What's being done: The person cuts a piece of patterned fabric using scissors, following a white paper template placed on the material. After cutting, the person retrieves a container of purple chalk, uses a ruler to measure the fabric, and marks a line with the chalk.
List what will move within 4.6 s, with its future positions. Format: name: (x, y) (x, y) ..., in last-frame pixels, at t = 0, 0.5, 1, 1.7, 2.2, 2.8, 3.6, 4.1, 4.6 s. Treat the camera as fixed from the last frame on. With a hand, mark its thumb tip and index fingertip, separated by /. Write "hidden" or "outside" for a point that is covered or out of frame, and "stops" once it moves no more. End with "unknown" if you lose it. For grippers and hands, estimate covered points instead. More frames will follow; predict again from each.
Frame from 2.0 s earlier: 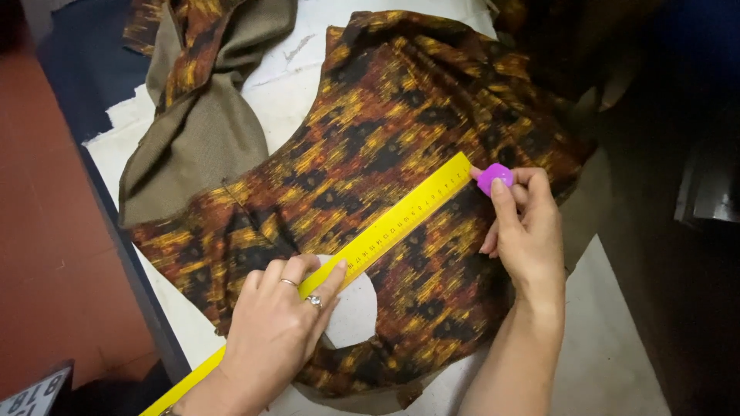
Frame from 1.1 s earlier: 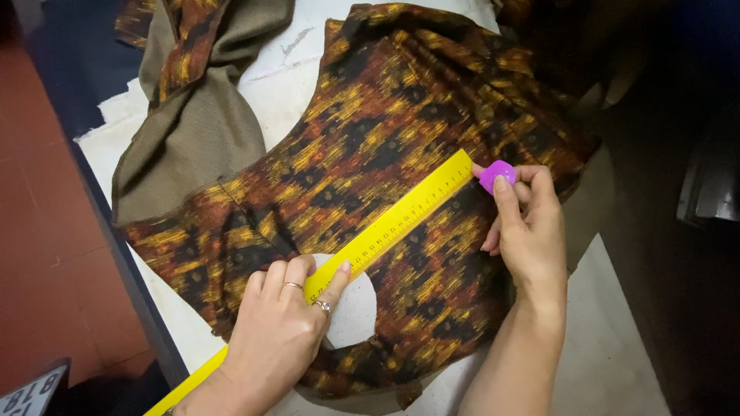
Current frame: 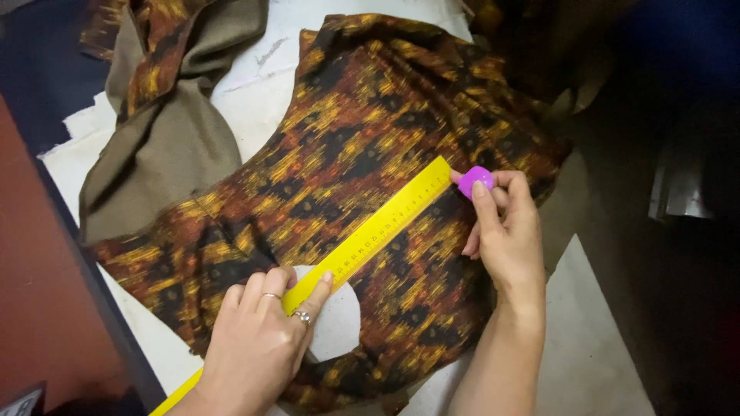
purple tailor's chalk: (475, 183) (476, 182) (475, 180) (478, 182) (496, 190) (462, 197) (452, 196) (452, 217) (452, 200)
left hand: (311, 313)/(329, 277) (311, 311)/(330, 275) (305, 309)/(329, 274) (352, 238)/(413, 213) (349, 258)/(413, 208) (347, 256)/(425, 198) (344, 258)/(426, 197) (351, 246)/(425, 198) (352, 246)/(426, 197)
right hand: (478, 184)/(482, 196) (478, 183)/(483, 194) (478, 182)/(483, 194) (479, 181)/(483, 196) (499, 192)/(500, 194) (468, 194)/(478, 185) (457, 193)/(466, 184) (457, 213)/(466, 204) (457, 197)/(467, 188)

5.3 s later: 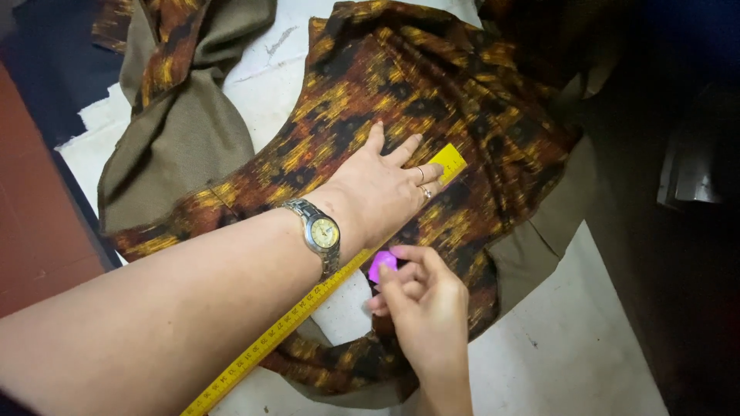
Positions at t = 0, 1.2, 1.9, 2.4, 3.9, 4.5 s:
yellow ruler: (314, 298) (318, 294) (310, 288) (305, 285) (306, 275) (261, 189)
purple tailor's chalk: (383, 266) (375, 264) (439, 285) (548, 299) (519, 330) (427, 386)
left hand: (391, 226)/(442, 186) (387, 236)/(432, 188) (366, 218)/(417, 194) (358, 236)/(418, 195) (340, 287)/(330, 246) (246, 156)/(233, 164)
right hand: (389, 262)/(391, 251) (371, 262)/(378, 260) (446, 297)/(450, 277) (552, 305)/(553, 311) (526, 340)/(528, 339) (430, 403)/(428, 392)

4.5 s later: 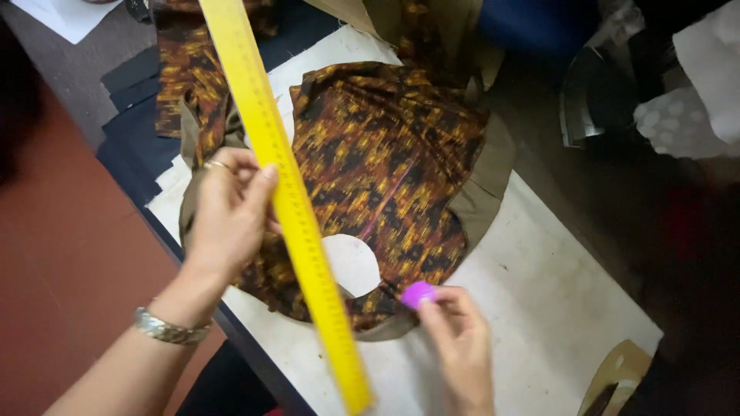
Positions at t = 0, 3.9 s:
yellow ruler: (286, 196) (463, 213)
purple tailor's chalk: (417, 296) (376, 253)
right hand: (421, 304)/(420, 301) (370, 259)/(377, 265)

